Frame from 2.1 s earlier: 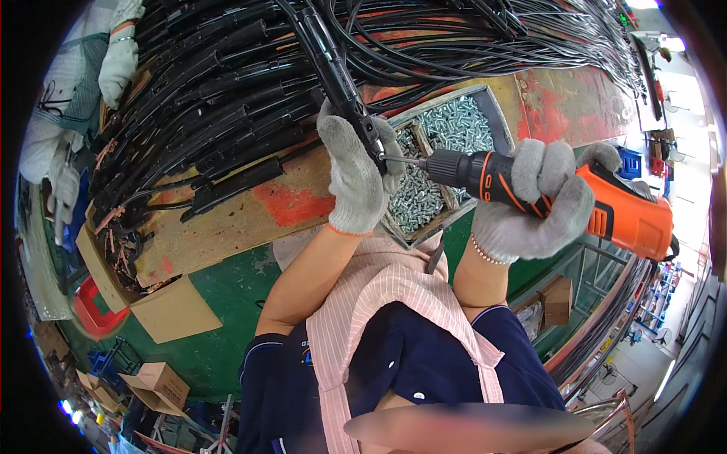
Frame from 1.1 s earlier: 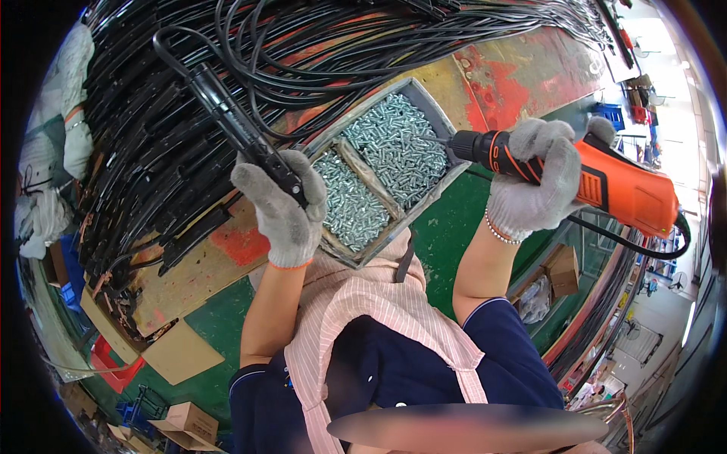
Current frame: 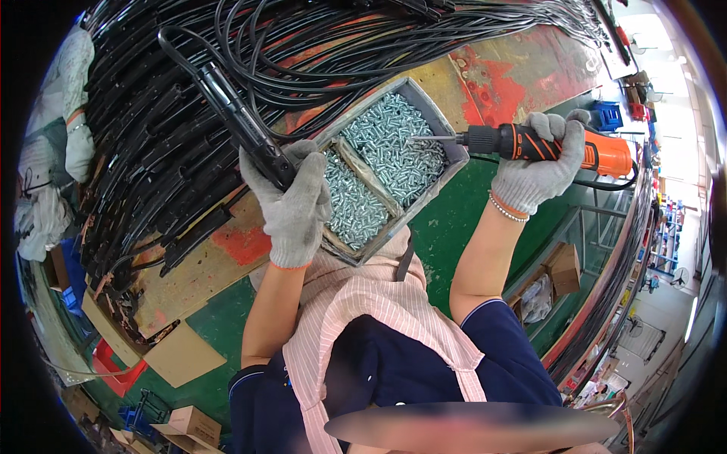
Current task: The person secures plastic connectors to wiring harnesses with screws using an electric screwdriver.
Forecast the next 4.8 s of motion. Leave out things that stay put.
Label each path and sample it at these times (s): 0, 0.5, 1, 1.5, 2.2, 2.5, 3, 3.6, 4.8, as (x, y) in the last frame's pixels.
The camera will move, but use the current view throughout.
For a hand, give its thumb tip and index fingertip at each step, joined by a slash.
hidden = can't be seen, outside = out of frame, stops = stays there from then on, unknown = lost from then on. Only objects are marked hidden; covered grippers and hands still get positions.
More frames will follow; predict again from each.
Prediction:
orange electric screwdriver: (540, 145) (478, 116) (433, 106) (450, 129) (429, 112) (447, 110) (554, 193) (393, 103) (366, 107)
black wiring harness with plastic connector: (244, 123) (238, 131) (238, 129) (245, 125) (265, 119) (252, 119) outside hidden hidden
black wiring harness with plastic connector: (195, 236) (195, 236) (195, 236) (195, 236) (195, 236) (195, 236) (195, 236) (195, 236) (217, 214)
left hand: (316, 158)/(263, 138) (310, 152)/(288, 142) (307, 155)/(276, 141) (310, 154)/(269, 140) (322, 158)/(282, 137) (306, 152)/(273, 137) (452, 1)/outside (292, 124)/(268, 89) (106, 350)/(101, 342)
right hand: (576, 124)/(580, 119) (537, 89)/(530, 77) (474, 65)/(471, 50) (480, 103)/(493, 42) (324, 86)/outside (345, 85)/(401, 5) (590, 188)/(623, 176) (380, 121)/(412, 67) (258, 177)/(244, 162)

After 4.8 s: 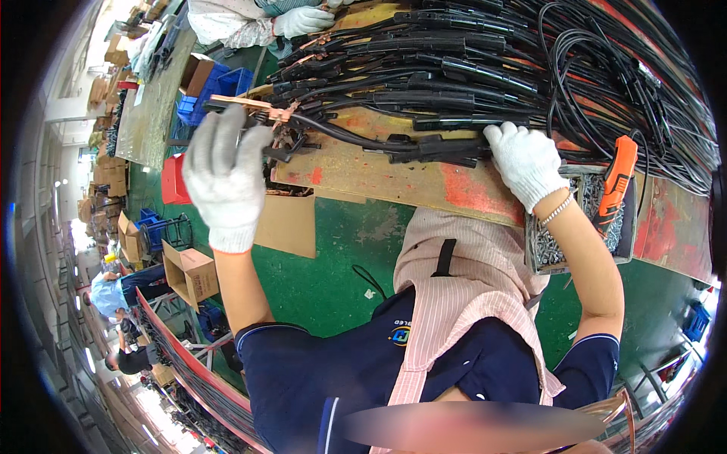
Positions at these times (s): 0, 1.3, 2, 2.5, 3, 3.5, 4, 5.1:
orange electric screwdriver: (613, 191) (613, 191) (613, 191) (607, 196) (647, 239) (644, 282) (641, 277) (651, 272)
black wiring harness with plastic connector: (449, 149) (558, 157) (593, 159) (538, 133) (556, 127) (567, 137) (566, 138) (561, 139)
left hand: (256, 146)/(265, 134) (508, 144)/(521, 153) (553, 180)/(557, 123) (548, 164)/(545, 154) (558, 165)/(557, 160) (571, 172)/(568, 175) (571, 173)/(569, 173) (532, 139)/(554, 169)
right hand: (502, 152)/(499, 133) (598, 83)/(572, 66) (619, 88)/(605, 88) (613, 200)/(636, 188) (662, 230)/(665, 203) (669, 293)/(690, 279) (657, 270)/(677, 257) (674, 269)/(688, 255)

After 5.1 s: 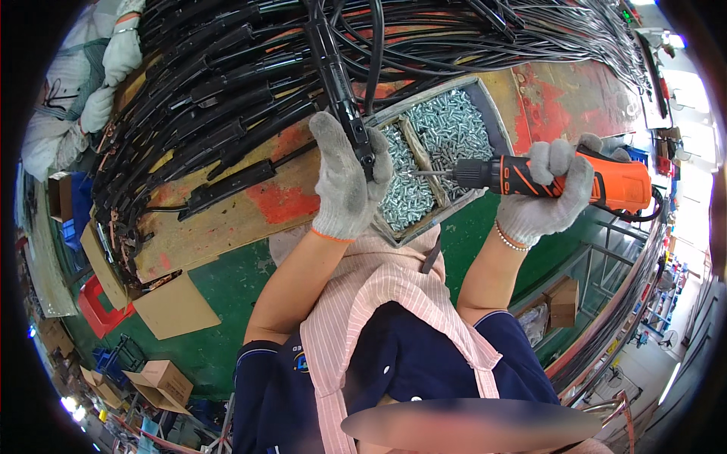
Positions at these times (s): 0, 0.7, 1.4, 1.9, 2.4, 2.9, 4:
orange electric screwdriver: (548, 179) (543, 164) (518, 170) (540, 147) (591, 188) (575, 162) (588, 191)
black wiring harness with plastic connector: (342, 96) (345, 92) (347, 92) (346, 98) (332, 92) (327, 92) (338, 90)
left hand: (312, 116)/(363, 127) (314, 117)/(366, 119) (330, 116)/(385, 139) (313, 111)/(378, 140) (313, 120)/(364, 152) (369, 139)/(374, 124) (397, 137)/(357, 107)
right hand: (580, 164)/(594, 137) (600, 155)/(608, 111) (531, 144)/(587, 84) (505, 116)/(550, 48) (594, 165)/(625, 155) (570, 133)/(595, 132) (615, 173)/(634, 155)

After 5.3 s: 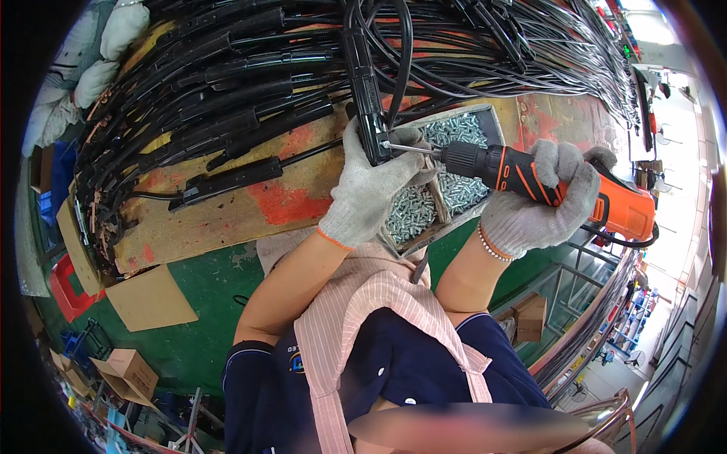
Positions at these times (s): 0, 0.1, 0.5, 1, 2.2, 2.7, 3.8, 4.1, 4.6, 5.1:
orange electric screwdriver: (545, 184) (549, 183) (558, 180) (540, 146) (573, 241) (551, 185) (484, 130) stops
black wiring harness with plastic connector: (366, 96) (367, 97) (371, 96) (382, 98) outside (490, 5) hidden hidden hidden hidden
black wiring harness with plastic connector: (229, 182) (229, 182) (229, 182) (229, 182) (229, 182) (229, 182) (219, 189) (182, 188) (141, 296) (364, 161)
left hand: (418, 156)/(379, 116) (418, 157)/(378, 115) (424, 157)/(375, 119) (425, 160)/(383, 122) (561, 50)/outside (424, 67)/(434, 33) (134, 239)/(132, 223) (117, 272)/(110, 265) (140, 328)/(112, 310) (252, 193)/(325, 162)
right hand: (592, 177)/(608, 151) (595, 176)/(611, 147) (590, 160)/(616, 118) (567, 107)/(606, 84) (593, 232)/(608, 232) (554, 179)/(570, 166) (267, 185)/(242, 161) (234, 182)/(205, 162) (145, 267)/(135, 264) (364, 117)/(351, 31)

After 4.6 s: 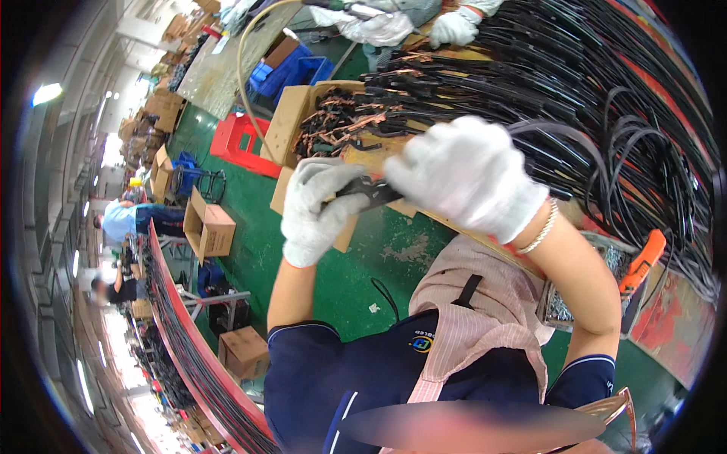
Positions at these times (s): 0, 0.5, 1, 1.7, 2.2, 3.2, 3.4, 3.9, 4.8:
orange electric screwdriver: (638, 270) (638, 270) (638, 270) (634, 288) (641, 364) (640, 351) (643, 349) (643, 349) (652, 326)
black wiring harness with plastic connector: (415, 182) (594, 216) (631, 213) (602, 198) (601, 204) (599, 211) (604, 209) (600, 209) (595, 200)
left hand: (357, 200)/(356, 169) (538, 196)/(556, 219) (592, 255)/(596, 191) (599, 230)/(595, 232) (595, 228)/(594, 231) (598, 245)/(594, 221) (600, 227)/(593, 219) (579, 201)/(590, 244) (575, 198)/(589, 240)
right hand: (428, 173)/(424, 165) (606, 199)/(614, 155) (649, 206)/(665, 176) (637, 282)/(656, 282) (654, 397)/(684, 359) (658, 351)/(676, 339) (661, 351)/(668, 343) (667, 354)/(672, 345) (679, 331)/(682, 322)

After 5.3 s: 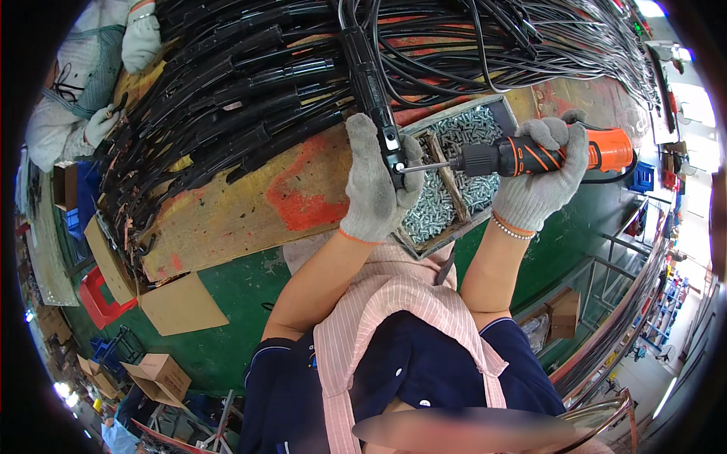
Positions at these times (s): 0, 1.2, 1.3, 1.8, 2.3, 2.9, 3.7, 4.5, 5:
orange electric screwdriver: (540, 155) (563, 192) (567, 193) (562, 193) (560, 194) (596, 217) (586, 207) (579, 186) (545, 165)
left hand: (353, 118)/(413, 151) (418, 131)/(387, 114) (415, 127)/(384, 112) (368, 117)/(405, 142) (357, 121)/(411, 139) (395, 128)/(415, 123) (411, 150)/(389, 110) (429, 153)/(395, 118) (429, 157)/(393, 116)
right hand: (582, 135)/(579, 119) (608, 187)/(625, 146) (616, 189)/(629, 147) (588, 180)/(602, 151) (523, 148)/(579, 100) (619, 204)/(633, 191) (595, 189)/(613, 187) (628, 185)/(627, 174) (586, 149)/(593, 137)

